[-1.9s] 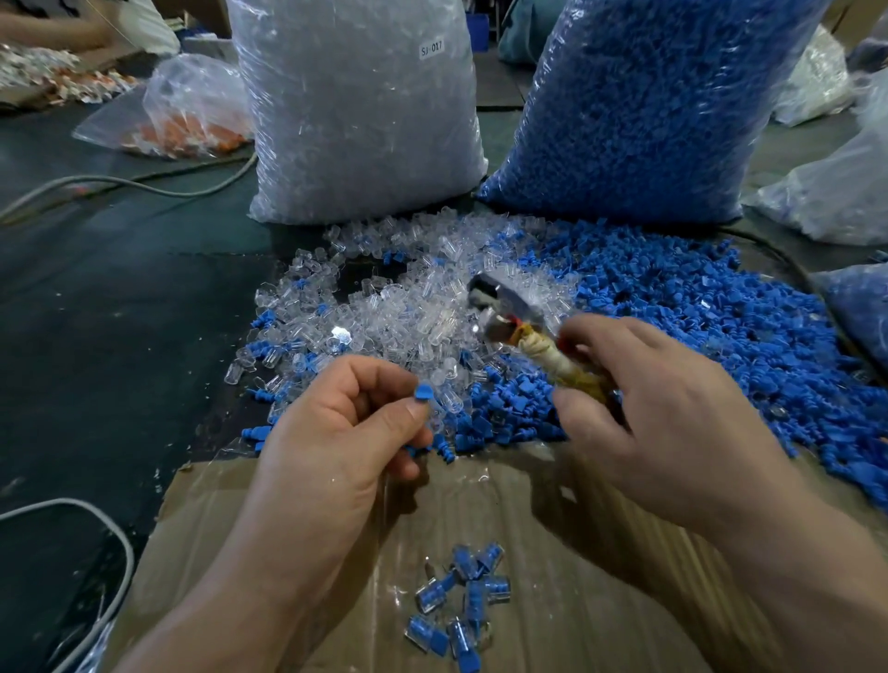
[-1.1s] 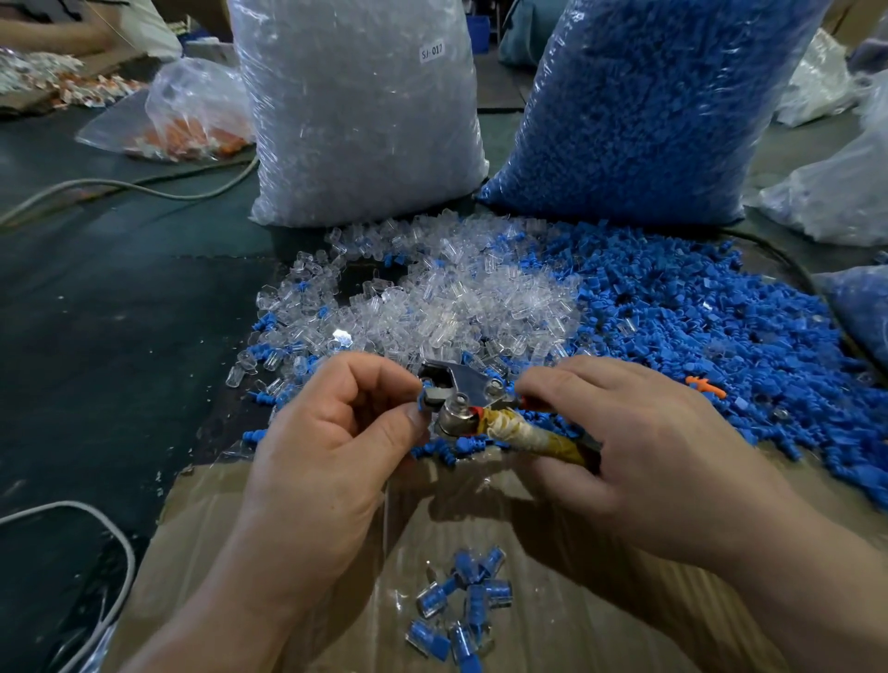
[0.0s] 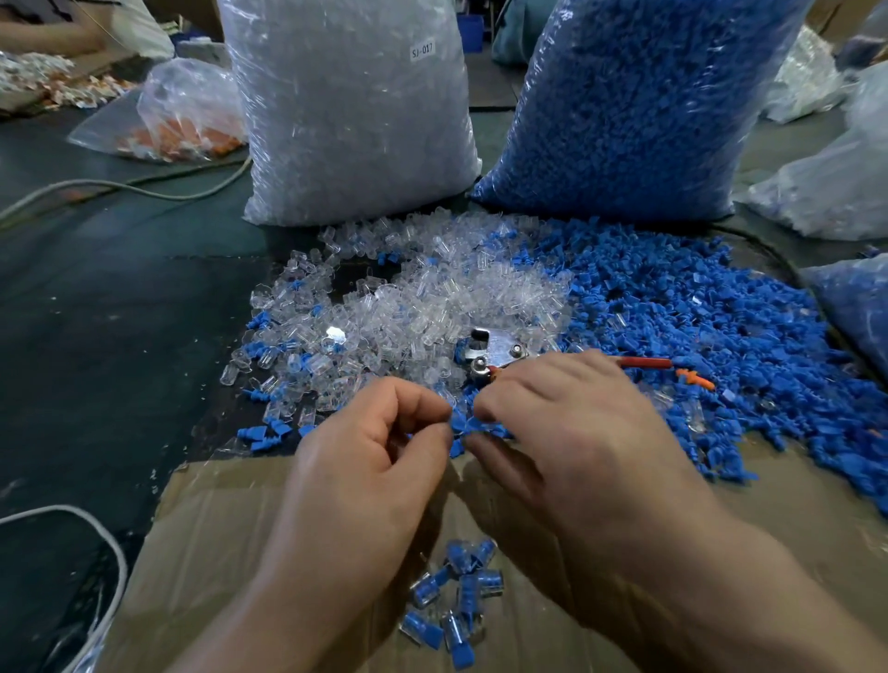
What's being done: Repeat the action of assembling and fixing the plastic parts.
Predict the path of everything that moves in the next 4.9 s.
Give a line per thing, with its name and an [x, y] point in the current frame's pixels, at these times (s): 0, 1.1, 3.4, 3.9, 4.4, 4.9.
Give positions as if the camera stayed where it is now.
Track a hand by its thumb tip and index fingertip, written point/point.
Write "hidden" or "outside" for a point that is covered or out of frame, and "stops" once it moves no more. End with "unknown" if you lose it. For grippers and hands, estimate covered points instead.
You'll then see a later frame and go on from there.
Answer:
blue and clear plastic part: [457, 420] [469, 435] [469, 439] [460, 416] [450, 432] [449, 395]
left hand: [451, 428]/[457, 403] [480, 412]/[460, 461] [505, 447]/[500, 404] [490, 440]/[481, 391] [436, 432]/[471, 424] [470, 439]/[467, 419]
right hand: [469, 423]/[485, 417] [477, 432]/[527, 472] [456, 440]/[422, 453] [478, 419]/[477, 453] [461, 431]/[457, 403] [460, 426]/[449, 396]

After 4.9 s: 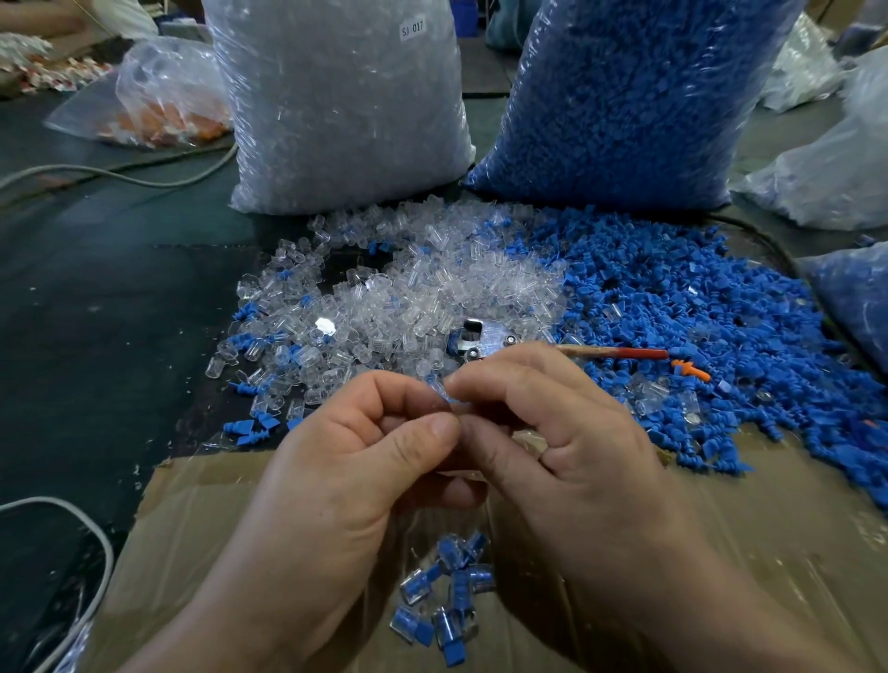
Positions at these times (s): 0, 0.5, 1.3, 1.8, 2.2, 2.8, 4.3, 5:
metal pliers with red and yellow handles: [524, 346] [519, 370] [491, 402] [481, 414] [483, 416] [486, 424] [531, 366] [531, 366]
blue and clear plastic part: [441, 390] [412, 409] [398, 375] [391, 385] [393, 390] [412, 388] [454, 403] [461, 436]
left hand: [463, 436]/[460, 414] [408, 414]/[409, 413] [377, 382]/[392, 350] [366, 387]/[389, 352] [372, 384]/[394, 349] [398, 397]/[412, 367] [457, 406]/[449, 394] [458, 416]/[444, 462]
right hand: [453, 422]/[441, 391] [512, 411]/[538, 325] [522, 441]/[499, 372] [505, 453]/[494, 388] [510, 457]/[498, 387] [505, 457]/[501, 394] [465, 439]/[462, 422] [463, 436]/[481, 481]

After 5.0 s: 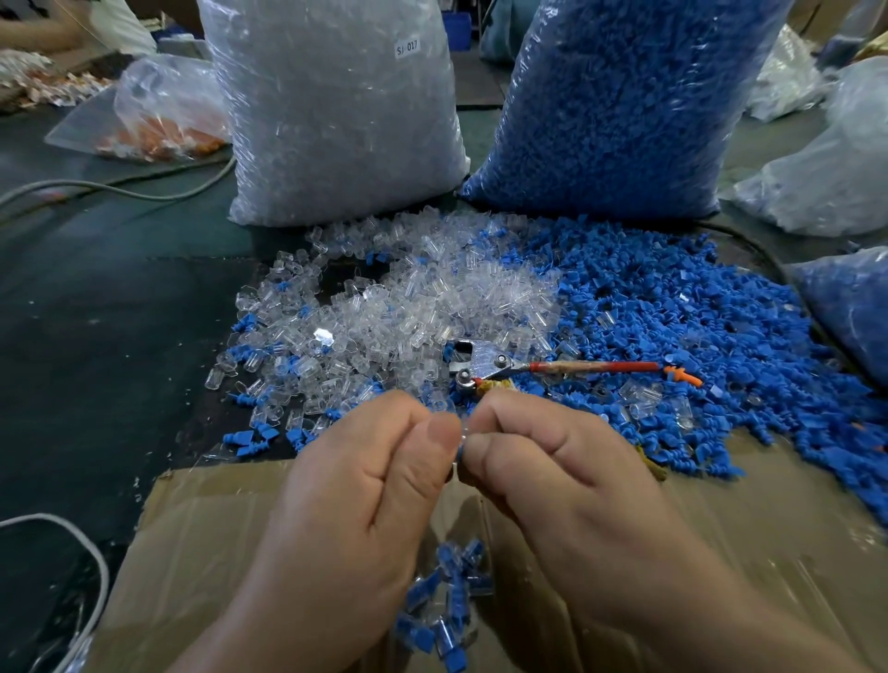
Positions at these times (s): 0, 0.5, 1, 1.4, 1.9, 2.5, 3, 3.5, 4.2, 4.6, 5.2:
blue and clear plastic part: [459, 444] [466, 452] [469, 467] [433, 524] stops
clear plastic cap: hidden hidden hidden hidden hidden hidden [379, 399] [373, 384] [437, 424] [446, 427] [424, 420]
blue plastic plug: hidden hidden hidden hidden hidden hidden [488, 382] [493, 378] [444, 411] [451, 421] [430, 419]
left hand: [456, 425]/[442, 470] [473, 445]/[463, 477] [474, 476]/[465, 488] [462, 533]/[455, 498] [436, 440]/[403, 369] [391, 412]/[401, 369] [375, 413]/[376, 379] [371, 384]/[378, 389] [435, 444]/[434, 417] [446, 445]/[450, 413] [439, 420]/[432, 404]
right hand: [461, 443]/[479, 488] [456, 452]/[486, 499] [471, 473]/[504, 510] [442, 481]/[495, 455] [436, 424]/[459, 415] [476, 384]/[473, 394] [478, 395]/[465, 374] [473, 387]/[466, 390] [447, 417]/[444, 413] [459, 423]/[443, 417] [472, 413]/[469, 353]

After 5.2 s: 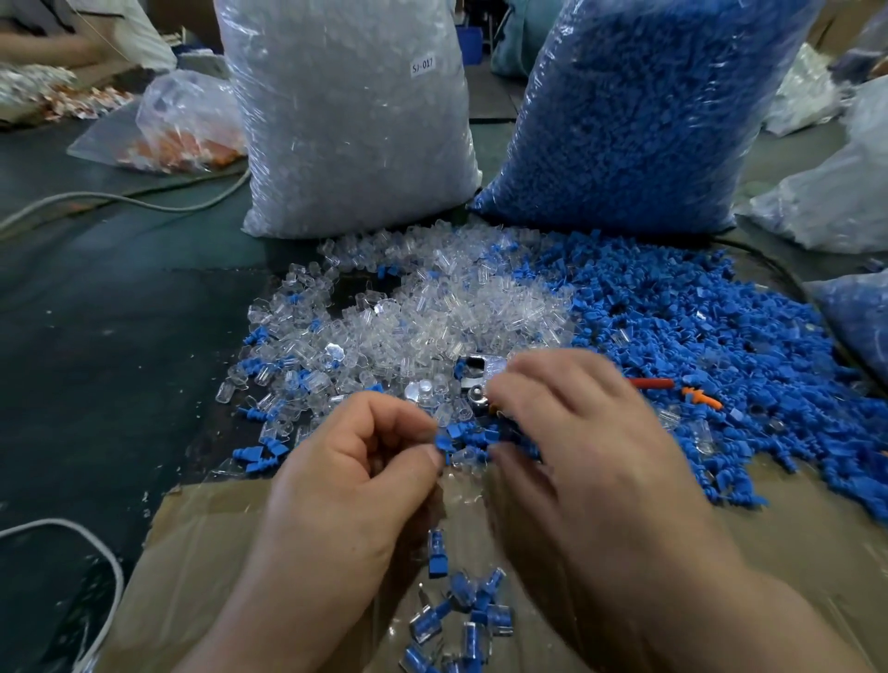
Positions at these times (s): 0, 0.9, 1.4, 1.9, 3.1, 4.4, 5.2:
metal pliers with red and yellow handles: [486, 383] [501, 403] [493, 436] [498, 437] [540, 389] stops
clear plastic cap: [436, 444] [402, 408] [401, 417] [405, 419] [455, 467] [429, 561] [429, 561]
blue plastic plug: [443, 443] [407, 402] [403, 413] [408, 415] [459, 465] [429, 561] [429, 561]
left hand: [452, 444]/[444, 427] [406, 422]/[406, 405] [405, 434]/[406, 412] [412, 428]/[406, 411] [453, 433]/[447, 501] [448, 472]/[455, 434] [388, 433]/[406, 422]
right hand: [485, 438]/[483, 374] [517, 442]/[520, 384] [524, 472]/[511, 396] [526, 474]/[513, 430] [463, 463]/[486, 495] [458, 440]/[472, 450] [436, 467]/[468, 451]

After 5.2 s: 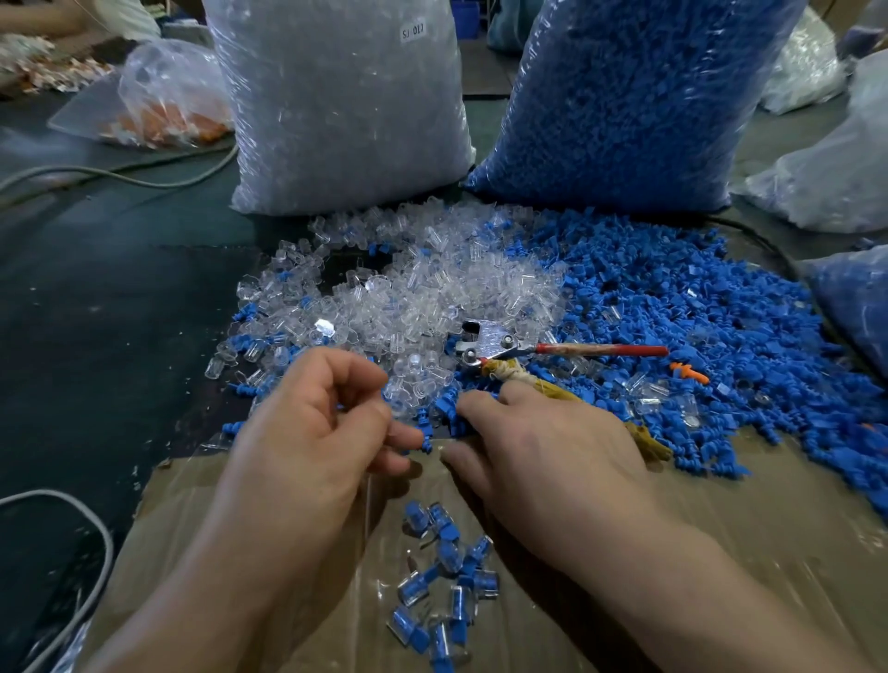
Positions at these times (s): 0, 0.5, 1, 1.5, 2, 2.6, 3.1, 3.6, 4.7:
metal pliers with red and yellow handles: [527, 365] [527, 365] [527, 365] [527, 365] [527, 365] [527, 365] [517, 375] [506, 366] [516, 370]
blue and clear plastic part: hidden hidden hidden hidden [436, 428] [442, 423] [430, 411] [411, 390] [399, 400]
left hand: [380, 404]/[397, 391] [386, 428]/[394, 376] [419, 428]/[434, 390] [414, 430]/[413, 379] [435, 430]/[443, 390] [455, 438]/[460, 410] [435, 430]/[438, 412] [418, 404]/[413, 384] [398, 407]/[399, 393]
right hand: [427, 436]/[459, 422] [417, 442]/[442, 384] [451, 426]/[454, 392] [483, 438]/[480, 431] [446, 431]/[431, 423] [453, 423]/[429, 408] [518, 406]/[536, 328] [521, 403]/[519, 349] [526, 406]/[539, 348]

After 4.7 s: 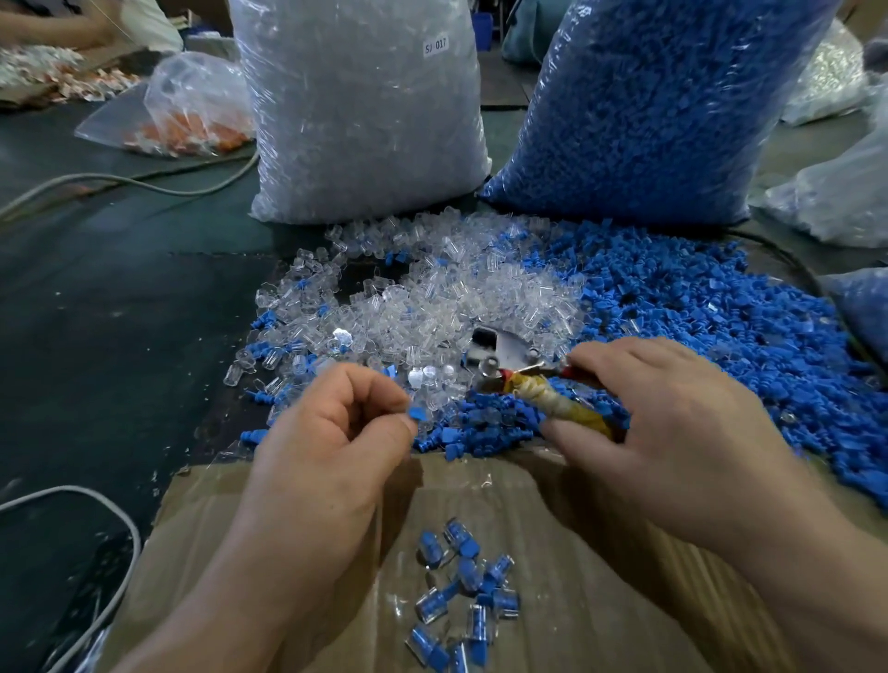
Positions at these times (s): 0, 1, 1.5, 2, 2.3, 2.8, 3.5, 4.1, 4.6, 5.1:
metal pliers with red and yellow handles: [534, 386] [557, 377] stops
blue and clear plastic part: [415, 413] [465, 433] [439, 500] [453, 533] stops
clear plastic cap: hidden hidden hidden hidden hidden [448, 412] [481, 406] [437, 409] [400, 394] [453, 429]
blue plastic plug: hidden hidden hidden hidden hidden hidden hidden [488, 395] [503, 407] [469, 427]
left hand: [414, 421]/[416, 407] [459, 408]/[445, 461] [444, 481]/[437, 487] [456, 429]/[434, 351] [456, 434]/[460, 416] [443, 427]/[445, 408] [466, 428]/[499, 388] [410, 400]/[445, 413] [381, 382]/[400, 393] [446, 423]/[450, 421]
right hand: [545, 423]/[557, 363] [459, 440]/[481, 469] [466, 473]/[521, 466] [435, 440]/[468, 390] [459, 421]/[480, 421] [475, 409]/[502, 422] [475, 419]/[488, 436] [488, 403]/[477, 383] [504, 413]/[491, 407] [479, 427]/[478, 433]

